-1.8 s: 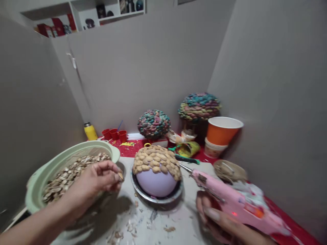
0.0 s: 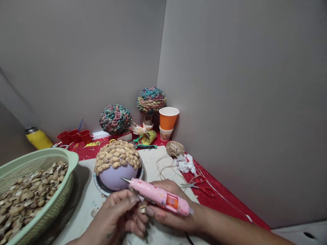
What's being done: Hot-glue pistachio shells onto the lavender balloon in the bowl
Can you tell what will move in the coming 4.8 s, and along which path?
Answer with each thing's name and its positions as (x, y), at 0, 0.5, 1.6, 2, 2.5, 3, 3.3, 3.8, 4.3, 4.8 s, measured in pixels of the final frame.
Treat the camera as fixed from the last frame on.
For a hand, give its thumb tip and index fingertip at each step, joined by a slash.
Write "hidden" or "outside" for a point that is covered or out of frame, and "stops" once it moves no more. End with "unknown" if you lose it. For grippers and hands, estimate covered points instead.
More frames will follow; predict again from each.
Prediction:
pink hot glue gun: (159, 196) (160, 203) (157, 201) (158, 214) (166, 198) (157, 204) (157, 216) (159, 199) (165, 195) (170, 215)
pistachio shell: (143, 210) (142, 216) (141, 214) (140, 209) (140, 203) (142, 211) (145, 217) (151, 231) (129, 192) (122, 189)
left hand: (140, 195)/(143, 207) (144, 211)/(143, 208) (145, 209)/(142, 199) (141, 201)/(136, 202) (139, 202)/(139, 198) (143, 209)/(141, 201) (142, 209)/(138, 205) (150, 227)/(144, 222) (128, 193)/(128, 185) (122, 191)/(121, 181)
right hand: (147, 211)/(153, 213) (149, 219)/(156, 217) (147, 215)/(157, 213) (155, 234)/(158, 221) (150, 203)/(156, 210) (148, 219)/(155, 218) (156, 234)/(150, 223) (152, 207)/(159, 209) (150, 197)/(159, 203) (155, 225)/(158, 216)

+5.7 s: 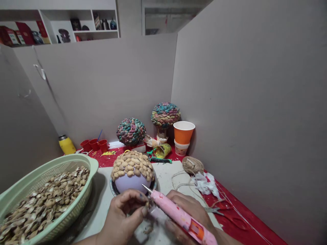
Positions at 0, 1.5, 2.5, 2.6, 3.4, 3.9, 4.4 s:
pink hot glue gun: (181, 218) (181, 227) (181, 223) stops
pistachio shell: (149, 203) (139, 194) (141, 193) (141, 194) (139, 190) (138, 189) (138, 188)
left hand: (149, 207)/(144, 204) (139, 193)/(134, 185) (139, 193)/(133, 184) (139, 193)/(133, 184) (138, 190)/(132, 181) (137, 187)/(130, 179) (136, 187)/(130, 178)
right hand: (169, 220)/(172, 220) (171, 236)/(174, 232) (171, 228)/(176, 230) (171, 229)/(177, 230) (169, 225)/(175, 226) (170, 223)/(174, 226) (167, 224)/(170, 226)

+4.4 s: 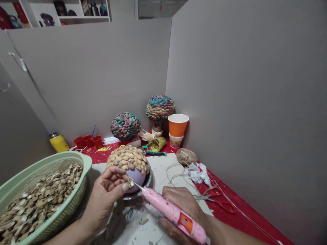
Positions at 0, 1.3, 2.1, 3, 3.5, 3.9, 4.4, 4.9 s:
pink hot glue gun: (172, 214) (172, 213) (172, 215) (171, 216) (171, 216) (171, 215) (166, 229) (145, 244)
pistachio shell: (131, 183) (134, 188) (133, 185) (132, 183) (131, 182) (130, 182) (118, 176) (113, 175)
left hand: (129, 183)/(123, 174) (132, 188)/(126, 178) (132, 186)/(125, 177) (130, 184)/(123, 175) (128, 182)/(121, 175) (128, 182)/(122, 174) (113, 175)/(107, 166) (110, 176)/(104, 167)
right hand: (160, 217)/(164, 218) (162, 217)/(168, 220) (161, 221)/(156, 215) (160, 221)/(154, 212) (159, 220)/(153, 212) (159, 220)/(159, 216) (155, 237)/(168, 233) outside/(151, 243)

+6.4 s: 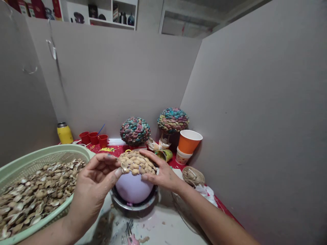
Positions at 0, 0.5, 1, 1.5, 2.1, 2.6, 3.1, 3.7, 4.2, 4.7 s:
pistachio shell: (124, 169) (129, 175) stops
left hand: (121, 168)/(115, 161) (123, 185)/(131, 179) (125, 184)/(132, 180) (125, 184)/(134, 177) (129, 181)/(133, 177) (129, 181)/(132, 176) (130, 178)/(131, 176) (130, 179)/(130, 178) (128, 177)/(130, 177) (118, 167)/(117, 161)
right hand: (141, 179)/(138, 152) (143, 172)/(140, 153) (143, 180)/(141, 153) (143, 180)/(142, 153) (144, 179)/(142, 153) stops

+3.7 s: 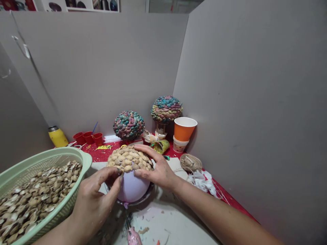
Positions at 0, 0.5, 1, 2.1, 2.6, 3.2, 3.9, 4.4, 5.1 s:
pistachio shell: (122, 172) (121, 172) (122, 172) (130, 176) stops
lavender balloon partly covered in shells: (130, 174) (131, 174) (130, 174) (126, 178) stops
left hand: (119, 178)/(120, 176) (118, 175)/(119, 175) (107, 166)/(106, 161) (116, 171)/(116, 158) (117, 171)/(116, 159) (118, 171)/(117, 159) (120, 171)/(117, 159) (120, 172)/(117, 160) (116, 171)/(117, 159)
right hand: (134, 174)/(134, 149) (134, 174)/(133, 149) (135, 173)/(134, 149) (132, 184)/(129, 183) (133, 181)/(128, 180) (133, 182)/(128, 180) (134, 182)/(129, 180) (133, 181)/(129, 180) (135, 179)/(129, 178)

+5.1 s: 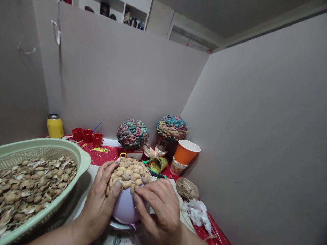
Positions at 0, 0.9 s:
right hand: (141, 193)/(136, 192) (195, 176)/(178, 170)

